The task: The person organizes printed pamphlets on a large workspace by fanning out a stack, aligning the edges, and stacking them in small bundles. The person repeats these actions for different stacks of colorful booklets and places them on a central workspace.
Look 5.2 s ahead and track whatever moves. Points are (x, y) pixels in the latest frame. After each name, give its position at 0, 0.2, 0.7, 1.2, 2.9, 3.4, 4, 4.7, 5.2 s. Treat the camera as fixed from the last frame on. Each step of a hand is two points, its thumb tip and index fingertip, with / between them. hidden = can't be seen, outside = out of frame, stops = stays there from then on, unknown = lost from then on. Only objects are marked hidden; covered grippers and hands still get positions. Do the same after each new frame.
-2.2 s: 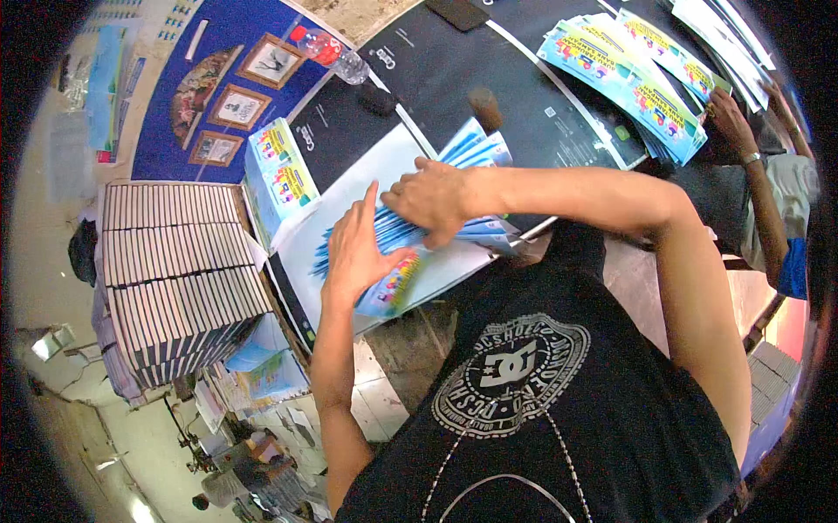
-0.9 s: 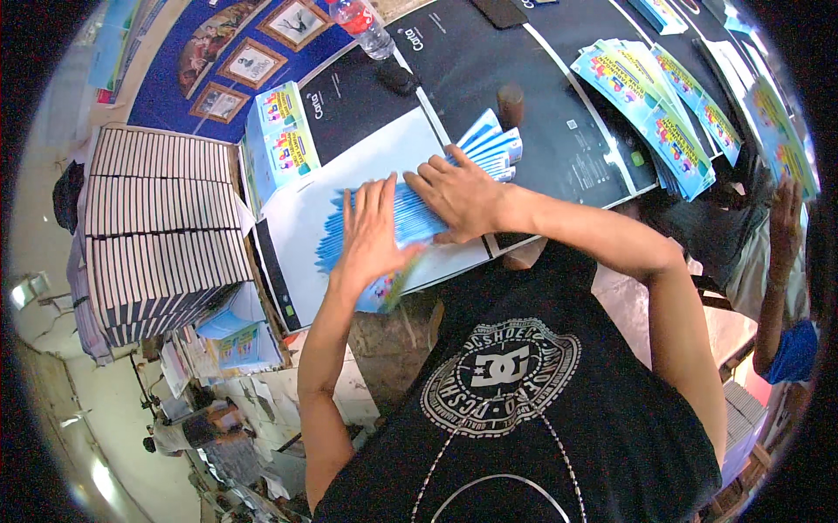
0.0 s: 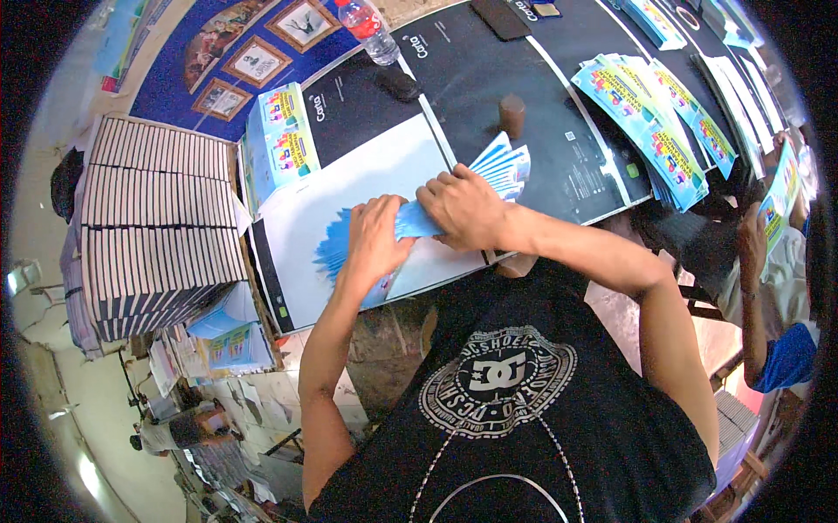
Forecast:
bundle of folded blue booklets: (416, 220) (427, 225) (435, 227) (437, 222) (469, 228) (457, 213) (457, 214) (455, 216) (459, 226)
left hand: (409, 233)/(404, 205) (420, 239)/(413, 205) (425, 255)/(406, 212) (400, 231)/(386, 218) (392, 265)/(386, 249) (404, 268)/(363, 228) (405, 272)/(370, 236) (408, 257)/(380, 231) (418, 268)/(392, 233)
right hand: (443, 244)/(423, 193) (451, 244)/(438, 198) (497, 226)/(493, 203) (509, 208)/(498, 186) (558, 218)/(543, 185) (539, 229)/(538, 151) (549, 217)/(546, 158) (527, 216)/(526, 176) (533, 212)/(532, 180)

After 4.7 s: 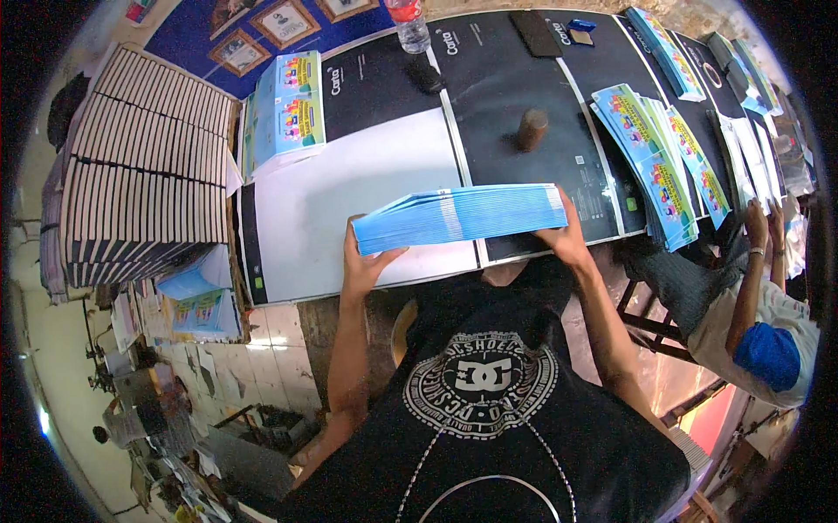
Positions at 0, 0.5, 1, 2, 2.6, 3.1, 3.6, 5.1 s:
bundle of folded blue booklets: (458, 216) (458, 227) (458, 226) (455, 230) (459, 232) (462, 232) stops
left hand: (403, 248)/(379, 217) (409, 261)/(388, 222) (460, 275)/(430, 182) (443, 239)/(427, 223) (449, 157)/(435, 135) (454, 168)/(446, 151) (427, 177)/(424, 159) (398, 195)/(396, 178)
right hand: (528, 228)/(534, 190) (533, 226)/(538, 195) (534, 232)/(548, 222) (495, 216)/(517, 154) (462, 196)/(469, 189) (463, 196)/(474, 193) (459, 201)/(470, 189) (475, 211)/(458, 160)

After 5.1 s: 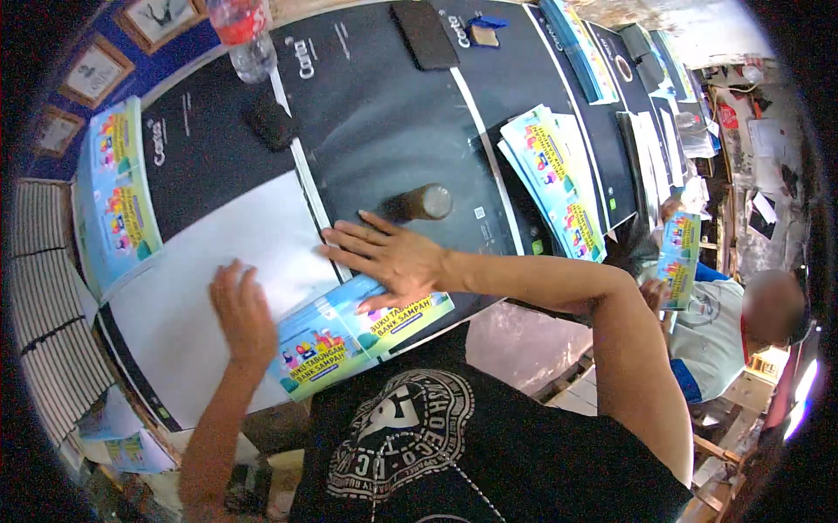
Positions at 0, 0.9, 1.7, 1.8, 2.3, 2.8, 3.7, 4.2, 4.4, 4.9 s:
bundle of folded blue booklets: (356, 329) (355, 297) (327, 290) (332, 290) (333, 276) (342, 261) (125, 437) (133, 421) (128, 436) (127, 451)
left hand: (262, 286)/(254, 266) (325, 339)/(298, 280) (307, 342)/(283, 319) (288, 370)/(254, 342) (285, 367)/(219, 339) (338, 324)/(329, 300) (112, 447)/(116, 452) (132, 471)/(133, 451) (130, 477)/(122, 456) (79, 432)/(71, 417)
right hand: (362, 307)/(327, 244) (374, 305)/(359, 251) (406, 310)/(393, 266) (440, 304)/(421, 254) (425, 287)/(436, 234) (429, 268)/(442, 223) (420, 277)/(421, 260) (417, 284)/(421, 256) (413, 290)/(413, 262) (415, 288)/(421, 284)

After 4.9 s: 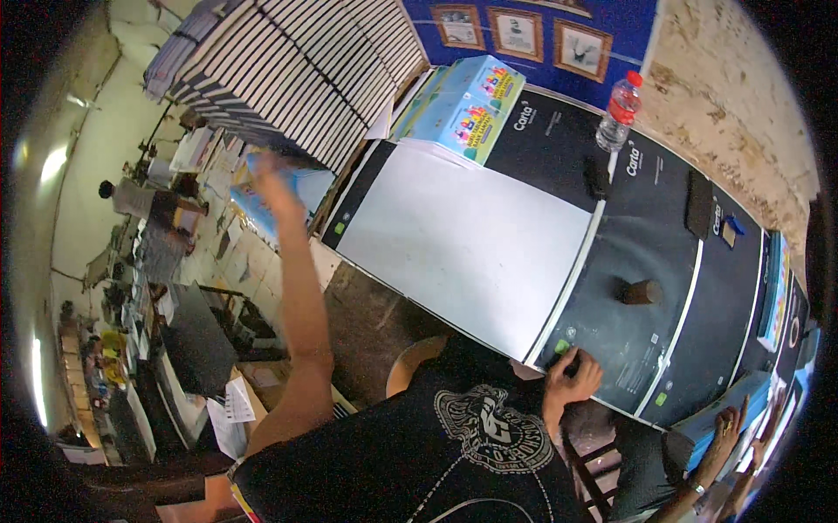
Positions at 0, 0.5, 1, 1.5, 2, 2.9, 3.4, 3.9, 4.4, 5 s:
stack of colorful printed booklets: hidden hidden hidden (447, 98) (504, 241) (548, 280) (548, 263) (537, 290) (528, 294) (529, 296)
left hand: (265, 160)/(268, 151) (415, 118)/(436, 115) (387, 114)/(403, 124) (391, 106)/(399, 107) (403, 243)/(416, 208) (500, 283)/(502, 271) (514, 279)/(514, 280) (527, 203)/(524, 177) (550, 236)/(541, 203) (516, 282)/(465, 241)
right hand: (580, 349)/(584, 351) (567, 359)/(570, 362) (562, 359)/(565, 361) (563, 353)/(568, 357) (523, 270)/(537, 246) (583, 321)/(589, 312) (584, 332)/(606, 305) (475, 321)/(522, 294) (506, 296)/(551, 245) (585, 304)/(598, 259)

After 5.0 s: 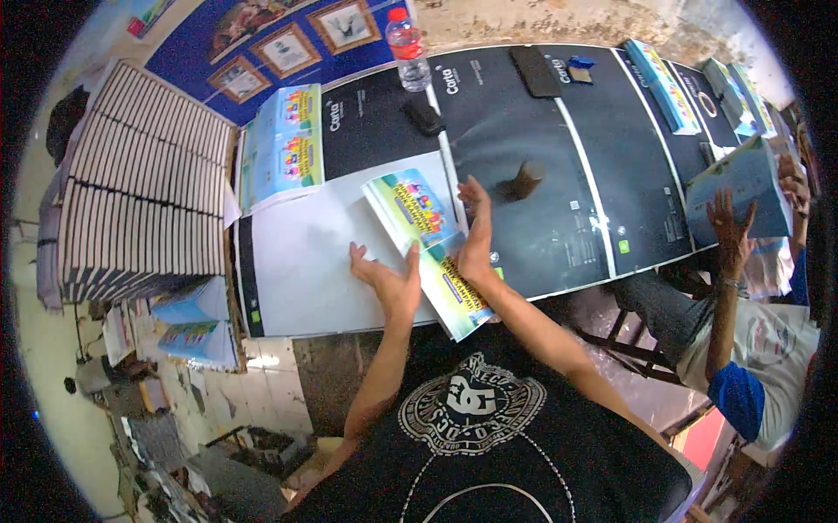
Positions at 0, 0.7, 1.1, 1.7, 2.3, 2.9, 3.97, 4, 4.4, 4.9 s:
stack of colorful printed booklets: (432, 251) (422, 259) (423, 257) (426, 257) (422, 269) (400, 270) (399, 273) (402, 271) (412, 269) (405, 269)
loose pile of colorful folded booklets: hidden hidden hidden hidden hidden (470, 256) (466, 258) (464, 256) (477, 290) (477, 290)
left hand: (416, 248)/(350, 245) (397, 246)/(416, 248) (400, 247)/(417, 250) (405, 249)/(424, 246) (390, 268)/(421, 258) (365, 272)/(391, 263) (364, 275)/(392, 266) (369, 273)/(396, 264) (380, 272)/(407, 261) (367, 271)/(398, 256)
right hand: (480, 224)/(472, 179) (588, 90)/(589, 81) (606, 82)/(603, 71) (486, 251)/(490, 240) (441, 271)/(448, 285) (469, 252)/(476, 236) (460, 260)/(464, 231) (458, 263)/(461, 226) (434, 265)/(447, 241) (433, 260)/(449, 228)

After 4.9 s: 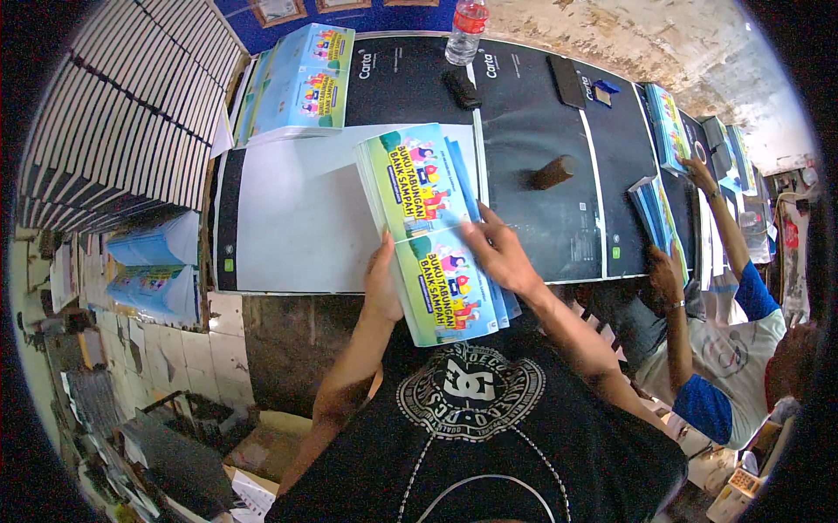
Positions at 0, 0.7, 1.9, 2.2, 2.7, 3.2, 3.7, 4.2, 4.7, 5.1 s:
stack of colorful printed booklets: (427, 234) (413, 240) (419, 233) (384, 243) (355, 249) (417, 240) (414, 247) (414, 232) (429, 238) (390, 234)
loose pile of colorful folded booklets: (482, 239) (480, 237) (480, 233) (467, 232) (477, 238) (492, 237) (527, 237) (527, 237) (527, 237) (511, 240)
left hand: (387, 229)/(421, 219) (382, 237)/(409, 240) (388, 233)/(404, 230) (348, 245)/(368, 234) (327, 252)/(344, 247) (399, 222)/(415, 221) (386, 240)/(398, 243) (383, 233)/(396, 223) (397, 234)/(419, 225) (359, 243)/(379, 232)
right hand: (462, 229)/(475, 201) (474, 224)/(475, 233) (466, 212)/(460, 218) (469, 229)/(482, 217) (464, 227)/(484, 210) (449, 242)/(468, 208) (411, 301)/(416, 239) (450, 239)/(472, 204) (457, 225)/(456, 214) (470, 231)/(481, 186)

